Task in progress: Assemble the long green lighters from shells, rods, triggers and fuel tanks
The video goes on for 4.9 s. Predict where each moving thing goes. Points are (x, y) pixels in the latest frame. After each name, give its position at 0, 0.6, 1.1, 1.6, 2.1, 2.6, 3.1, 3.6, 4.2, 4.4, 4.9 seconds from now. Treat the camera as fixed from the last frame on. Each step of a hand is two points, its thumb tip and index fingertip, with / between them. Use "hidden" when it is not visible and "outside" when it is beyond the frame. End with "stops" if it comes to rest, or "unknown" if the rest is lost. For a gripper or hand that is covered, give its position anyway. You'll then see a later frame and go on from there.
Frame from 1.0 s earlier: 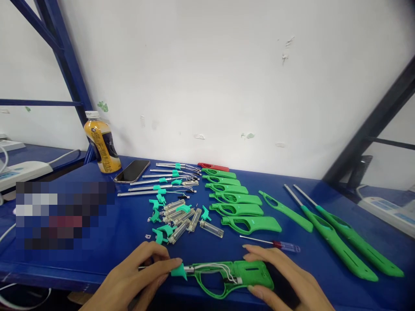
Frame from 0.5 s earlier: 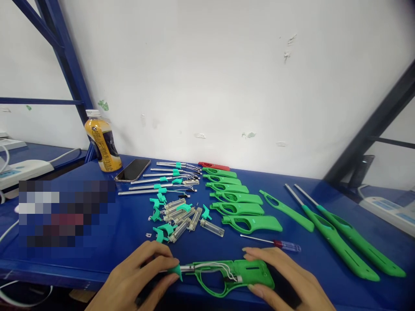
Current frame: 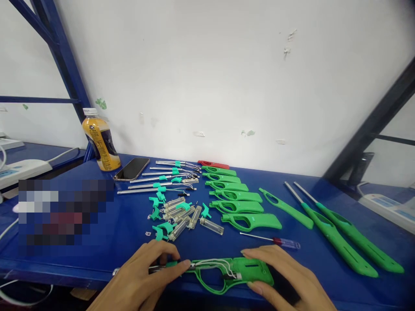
metal rod with teal collar and wires: (171, 266) (175, 256) (182, 256) (182, 256) (179, 254) (154, 252) (153, 255) stops
teal trigger: (184, 206) (184, 206) (184, 205) (185, 204) (212, 266) (222, 268) (221, 268) (225, 268) (227, 267) (230, 267) (228, 262)
left hand: (158, 272)/(190, 261) (173, 261)/(198, 253) (185, 207)/(195, 207) (179, 199)/(186, 204) (185, 255)/(213, 258) (192, 264)/(221, 255) (187, 263)/(218, 258) (193, 257)/(220, 256) (197, 256)/(224, 256) (199, 251)/(224, 255) (202, 251)/(227, 254)
right hand: (250, 279)/(243, 255) (248, 276)/(245, 265) (242, 269)/(240, 267) (244, 268)/(240, 268) (244, 267)/(240, 269) (243, 270)/(237, 268) (242, 271)/(235, 269) (243, 270)/(237, 272) (248, 268)/(241, 271) (249, 266)/(243, 271) (246, 265)/(239, 268)

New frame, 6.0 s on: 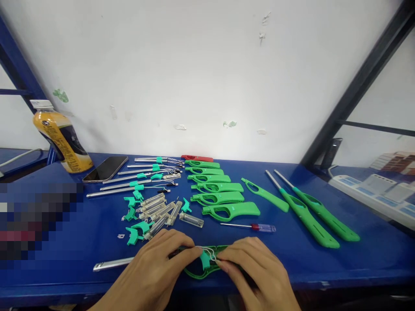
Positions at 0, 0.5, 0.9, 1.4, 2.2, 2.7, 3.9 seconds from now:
metal rod with teal collar and wires: (127, 261) (129, 260) (130, 259) (131, 258) (131, 259) (132, 258) (150, 255)
left hand: (175, 250)/(205, 253) (176, 250)/(205, 251) (176, 247)/(205, 250) (177, 251)/(205, 253) (176, 246)/(206, 249) (175, 250)/(204, 249) (166, 258)/(181, 241)
right hand: (223, 261)/(216, 262) (224, 260)/(217, 262) (225, 259)/(218, 262) (225, 258)/(217, 261) (225, 258)/(219, 262) (224, 260)/(218, 262) (217, 268)/(215, 264)

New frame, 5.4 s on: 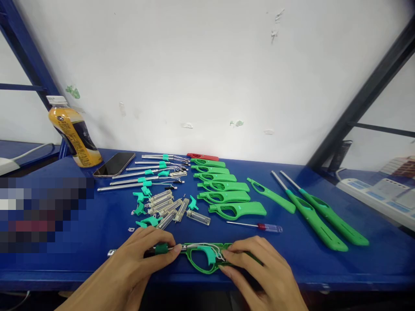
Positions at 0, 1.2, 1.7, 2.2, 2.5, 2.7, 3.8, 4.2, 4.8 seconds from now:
clear fuel tank: (198, 218) (198, 218) (198, 218) (198, 218) (198, 218) (198, 218) (196, 218) (199, 212) (204, 202)
small metal valve lever: (131, 229) (131, 229) (131, 229) (131, 229) (131, 229) hidden hidden hidden (151, 204)
left hand: (153, 253)/(191, 246) (143, 259)/(191, 251) (150, 255)/(192, 247) (151, 259)/(188, 243) (151, 253)/(181, 240) (152, 220)/(166, 218) unknown
right hand: (227, 262)/(224, 260) (226, 261)/(223, 261) (227, 261)/(223, 260) (228, 263)/(221, 254) (231, 262)/(227, 259) (225, 241)/(220, 243) (202, 215)/(195, 214) (209, 210)/(196, 201) (212, 204)/(197, 200)

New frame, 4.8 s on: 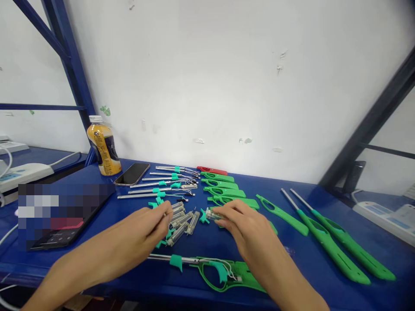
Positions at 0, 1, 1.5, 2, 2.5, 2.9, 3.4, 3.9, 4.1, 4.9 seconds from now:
metal rod with teal collar and wires: (176, 260) (176, 260) (176, 260) (176, 260) (176, 260) (176, 260) (155, 256) (158, 260) (161, 257) (164, 254)
clear fuel tank: (217, 216) (212, 221) (213, 222) (210, 222) (200, 226) (223, 213) (252, 265) (246, 272) (243, 273) (242, 272)
small metal valve lever: (169, 213) (191, 210) (198, 214) (198, 219) (192, 226) (217, 212) (250, 269) (243, 276) (239, 276) (238, 275)
left hand: (167, 221)/(166, 230) (197, 207)/(191, 214) (204, 214)/(197, 215) (203, 212)/(199, 219) (203, 224)/(170, 227) (207, 213)/(196, 222) (214, 262)/(225, 254) (194, 267)/(216, 270) (193, 271)/(215, 272) (213, 251)/(222, 263)
right hand: (224, 218)/(210, 213) (217, 224)/(205, 217) (215, 224)/(205, 223) (214, 225)/(204, 223) (225, 228)/(196, 226) (238, 222)/(213, 206) (246, 261)/(231, 256) (242, 263)/(228, 264) (244, 263)/(231, 267) (247, 254)/(228, 255)

